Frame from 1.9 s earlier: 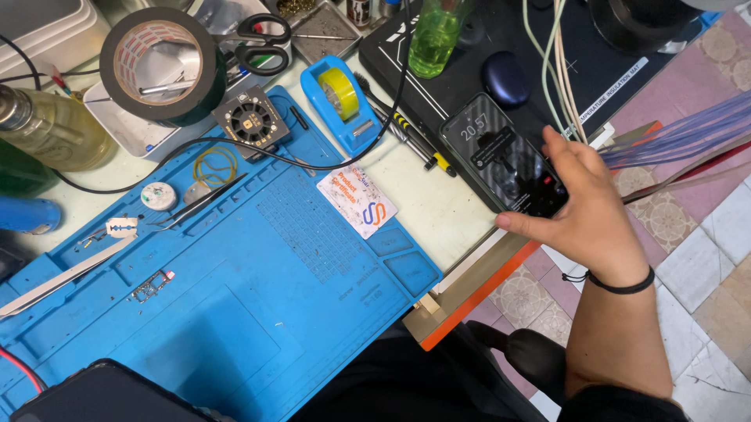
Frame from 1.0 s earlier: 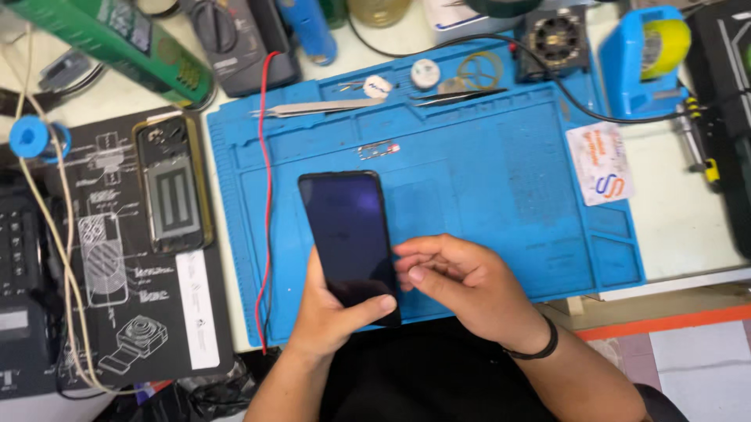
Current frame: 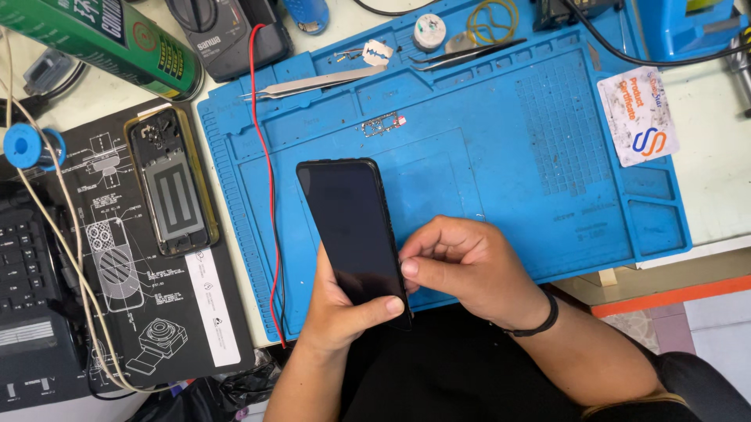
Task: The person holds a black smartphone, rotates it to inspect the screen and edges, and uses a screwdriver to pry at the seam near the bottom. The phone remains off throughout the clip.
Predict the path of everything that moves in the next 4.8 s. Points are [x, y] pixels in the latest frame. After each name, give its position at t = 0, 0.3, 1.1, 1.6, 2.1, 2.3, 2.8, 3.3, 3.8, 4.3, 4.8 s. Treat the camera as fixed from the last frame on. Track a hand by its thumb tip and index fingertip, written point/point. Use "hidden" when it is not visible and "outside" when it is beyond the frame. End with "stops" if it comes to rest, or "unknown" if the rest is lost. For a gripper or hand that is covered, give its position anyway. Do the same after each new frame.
black smartphone with no back cover: [354, 240] [367, 238] [393, 230] [387, 230] [399, 227] [406, 222] [410, 220] [414, 219] [415, 219] [383, 230] [373, 239]
left hand: [400, 299]/[370, 227] [408, 299]/[378, 218] [425, 293]/[391, 218] [420, 300]/[394, 217] [427, 293]/[401, 220] [429, 291]/[405, 220] [434, 290]/[407, 222] [437, 288]/[410, 220] [437, 290]/[410, 221] [418, 299]/[384, 213] [410, 307]/[378, 216]
right hand: [411, 265]/[406, 261] [422, 262]/[419, 257] [448, 251]/[445, 247] [443, 258]/[441, 252] [453, 251]/[451, 247] [457, 245]/[455, 241] [461, 241]/[457, 239] [465, 240]/[461, 237] [464, 244]/[462, 240] [446, 270]/[438, 252] [431, 281]/[429, 266]

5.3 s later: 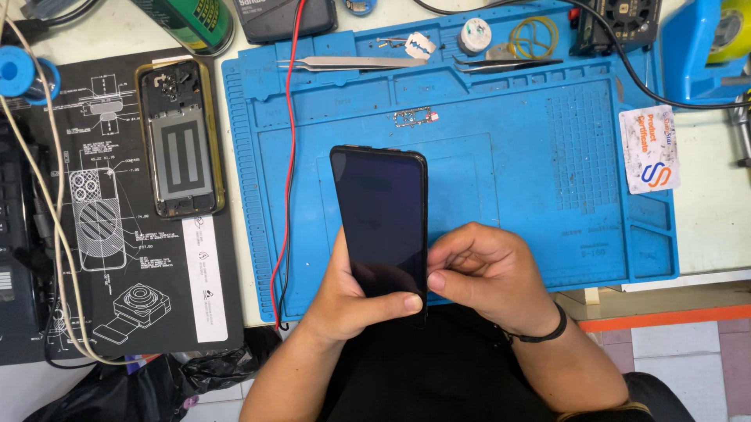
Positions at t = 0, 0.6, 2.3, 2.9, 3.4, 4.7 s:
left hand: [414, 301]/[390, 207] [420, 301]/[398, 209] [420, 302]/[398, 207] [420, 303]/[398, 206] [419, 302]/[401, 210] [426, 297]/[406, 215]
right hand: [436, 279]/[435, 263] [441, 258]/[437, 258] [441, 266]/[442, 261] [442, 265]/[442, 262] [443, 265]/[443, 261] [448, 260]/[447, 256]

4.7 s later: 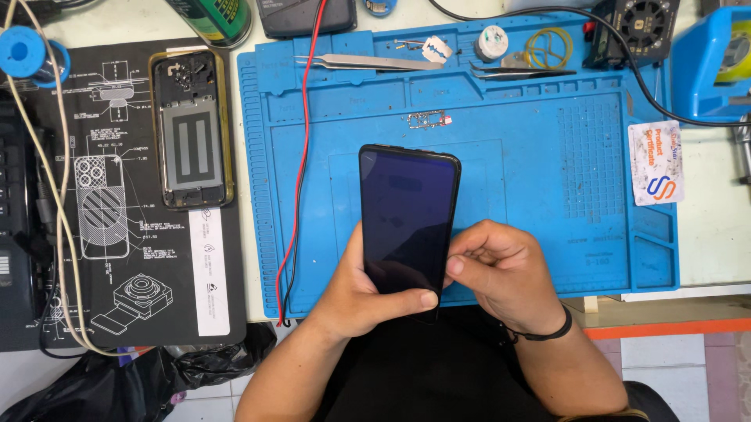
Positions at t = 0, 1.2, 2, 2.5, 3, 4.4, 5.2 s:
black smartphone with no back cover: [406, 229] [408, 227] [409, 226] [409, 226] [416, 230] [443, 239] [437, 252]
left hand: [432, 298]/[414, 216] [434, 296]/[414, 214] [436, 292]/[415, 211] [437, 293]/[416, 211] [444, 290]/[418, 226] [429, 290]/[422, 224] [437, 268]/[378, 187]
right hand: [453, 262]/[453, 259] [456, 260]/[456, 256] [457, 257]/[458, 253] [457, 256]/[458, 253] [458, 269]/[453, 234] [442, 319]/[435, 219] [462, 297]/[424, 231]

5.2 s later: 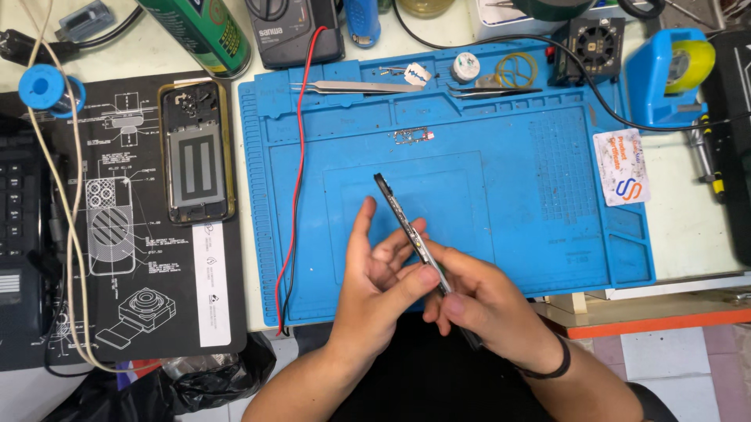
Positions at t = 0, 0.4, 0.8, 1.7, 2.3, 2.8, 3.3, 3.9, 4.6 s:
black smartphone with no back cover: [427, 260] [430, 285] [430, 291] [420, 246] [425, 254] [424, 257] [443, 257] [442, 236] [465, 229]
left hand: [427, 274]/[370, 202] [428, 294]/[358, 204] [425, 300]/[359, 208] [462, 277]/[364, 181] [466, 291]/[374, 188] [464, 292]/[372, 194] [482, 291]/[385, 190] [477, 268]/[372, 192] [444, 261]/[381, 183]
right hand: [450, 300]/[415, 242] [477, 337]/[416, 267] [469, 345]/[417, 277] [474, 263]/[472, 246] [474, 273]/[477, 261] [473, 275]/[475, 266] [491, 271]/[494, 261] [473, 286]/[472, 231] [493, 269]/[493, 222]

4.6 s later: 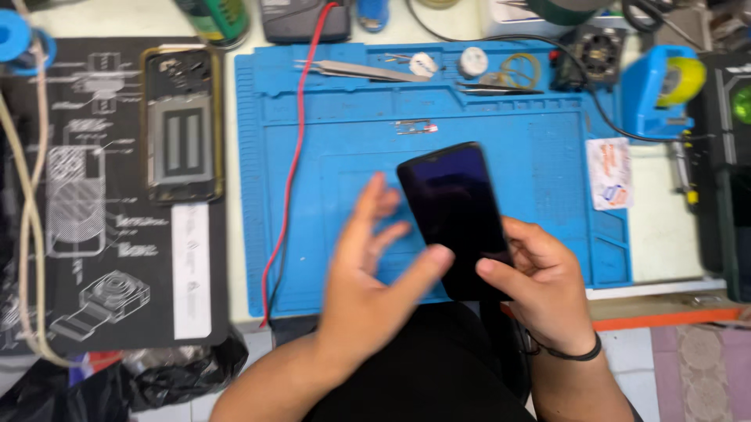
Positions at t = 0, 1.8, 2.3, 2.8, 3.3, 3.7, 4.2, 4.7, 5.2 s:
black smartphone with no back cover: [458, 225] [431, 261] [440, 264] [441, 260] [443, 258] stops
black-handled soldering iron: hidden hidden [563, 289] [540, 301] [533, 297] [535, 306] [536, 303] [543, 314] [547, 315]
left hand: [441, 256]/[381, 173] [414, 247]/[387, 222] [418, 247]/[385, 222] [424, 251]/[388, 227] [426, 250]/[392, 227] [429, 252]/[393, 226] [430, 249]/[398, 227] stops
right hand: [483, 266]/[485, 220] [679, 185]/[654, 175] [549, 291]/[528, 274] [472, 290]/[486, 265] [469, 291]/[484, 265] [473, 298]/[482, 278] [469, 293]/[485, 268] [469, 302]/[475, 294] [472, 302]/[476, 292]

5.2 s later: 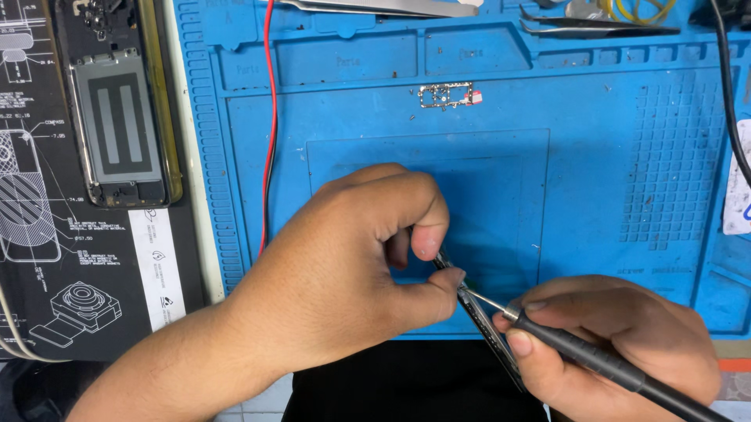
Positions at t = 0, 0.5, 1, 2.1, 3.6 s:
black smartphone with no back cover: [475, 309] [472, 306] [472, 306] [471, 305] [452, 283]
black-handled soldering iron: [610, 366] [609, 362] [608, 361] [727, 338] hidden
left hand: [458, 287]/[415, 261] [463, 290]/[424, 253] [467, 294]/[425, 255] [450, 275]/[411, 244] [422, 240]/[399, 224]
right hand: [506, 330]/[512, 311] [519, 332]/[539, 313] [518, 320]/[551, 299] [595, 296]/[623, 276] outside

